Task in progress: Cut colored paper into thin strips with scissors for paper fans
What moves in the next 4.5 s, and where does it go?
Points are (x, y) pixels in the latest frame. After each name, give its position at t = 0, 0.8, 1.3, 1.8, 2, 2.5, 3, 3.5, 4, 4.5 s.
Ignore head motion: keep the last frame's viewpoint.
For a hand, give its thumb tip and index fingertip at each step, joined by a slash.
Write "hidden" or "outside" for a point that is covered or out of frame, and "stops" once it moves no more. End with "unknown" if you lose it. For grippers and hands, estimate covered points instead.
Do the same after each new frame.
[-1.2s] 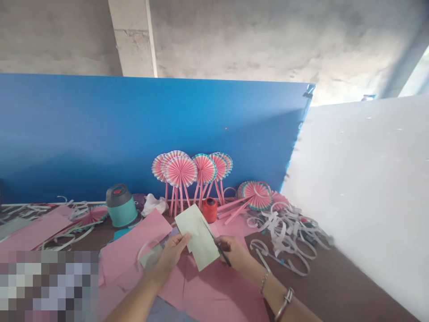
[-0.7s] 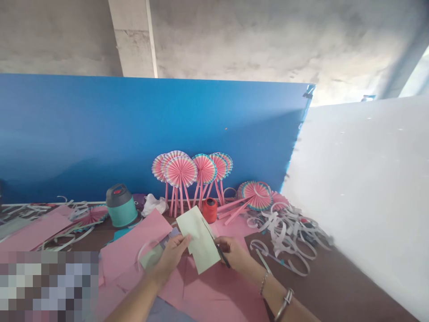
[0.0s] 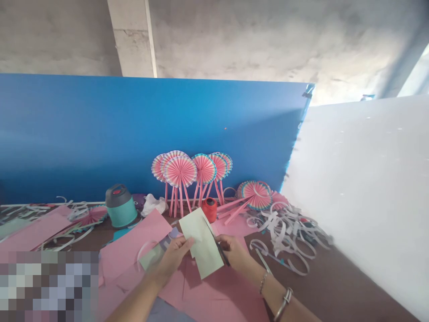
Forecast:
light green paper sheet: (201, 243) (204, 249) (204, 251) (204, 249) (191, 232) (183, 225) stops
left hand: (195, 238)/(202, 245) (198, 243)/(204, 255) (200, 245)/(207, 256) (198, 242)/(203, 253) (187, 229)/(193, 233) (177, 225)/(185, 224) stops
right hand: (212, 252)/(210, 248) (211, 251)/(211, 246) (210, 249)/(213, 246) (212, 246)/(213, 243) (211, 247)/(213, 243) (211, 261)/(210, 252) stops

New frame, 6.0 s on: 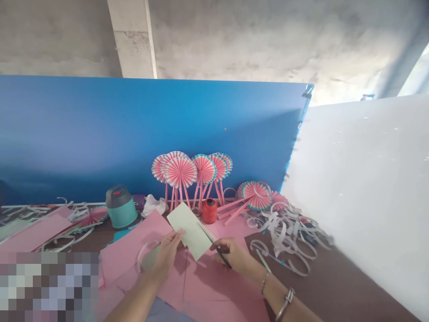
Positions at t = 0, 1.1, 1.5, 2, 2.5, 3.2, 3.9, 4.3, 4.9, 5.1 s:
light green paper sheet: (190, 231) (194, 235) (194, 235) (195, 236) (199, 241) (199, 240) (201, 246) stops
left hand: (185, 230)/(191, 230) (190, 234)/(196, 233) (190, 234)/(196, 233) (190, 234)/(197, 233) (195, 237)/(202, 241) (195, 237)/(203, 242) (198, 240)/(205, 248) stops

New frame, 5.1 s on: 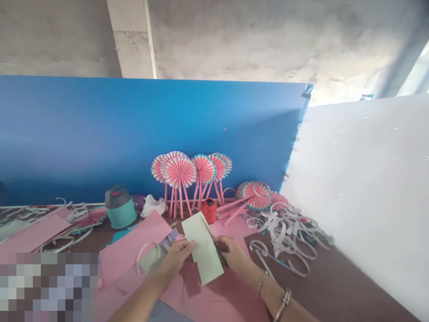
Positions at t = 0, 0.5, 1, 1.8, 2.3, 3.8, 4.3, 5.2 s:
light green paper sheet: (202, 248) (202, 251) (202, 250) (193, 236) (183, 227) stops
left hand: (197, 242)/(205, 248) (199, 244)/(203, 258) (201, 246)/(202, 261) (190, 234)/(196, 236) (178, 227)/(185, 226) stops
right hand: (210, 253)/(209, 249) (212, 255)/(209, 250) (211, 254)/(210, 249) (210, 251)/(212, 248) (210, 263)/(210, 251) stops

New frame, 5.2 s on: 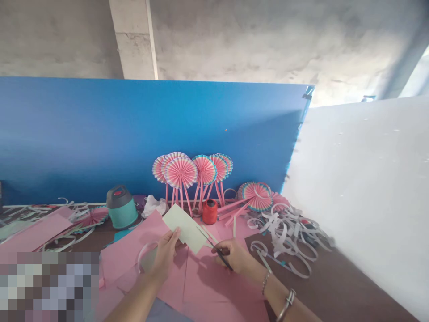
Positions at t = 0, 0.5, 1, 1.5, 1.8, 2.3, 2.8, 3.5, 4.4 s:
light green paper sheet: (185, 228) (189, 232) (190, 233) (193, 234) (193, 234) (192, 234) (193, 234) (193, 234) (197, 239)
left hand: (181, 228)/(188, 228) (186, 230)/(192, 231) (188, 232)/(193, 233) (189, 232)/(195, 235) (189, 233)/(196, 233) (188, 232)/(196, 235) (189, 233)/(196, 235) (190, 232)/(196, 234) (194, 237)/(201, 240)

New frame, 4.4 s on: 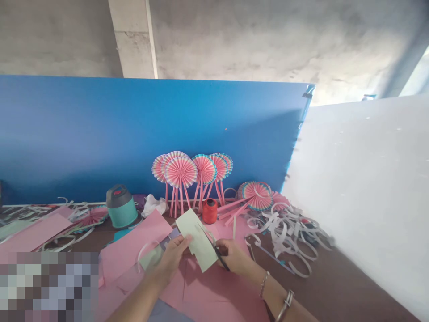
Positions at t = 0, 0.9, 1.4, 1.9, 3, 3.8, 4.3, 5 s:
light green paper sheet: (196, 239) (197, 240) (202, 246) (202, 246) (206, 255) (199, 244) (185, 227) (186, 230)
left hand: (194, 237)/(201, 239) (195, 236)/(201, 242) (198, 241)/(206, 248) (197, 241)/(206, 249) (201, 248)/(208, 258) (196, 240)/(202, 249) (182, 229)/(185, 238) (184, 230)/(189, 235)
right hand: (213, 261)/(209, 256) (213, 260)/(209, 256) (211, 257)/(208, 252) (210, 257)/(208, 253) (207, 255)/(205, 251) (210, 254)/(208, 247) (213, 261)/(210, 251) (213, 263)/(211, 254)

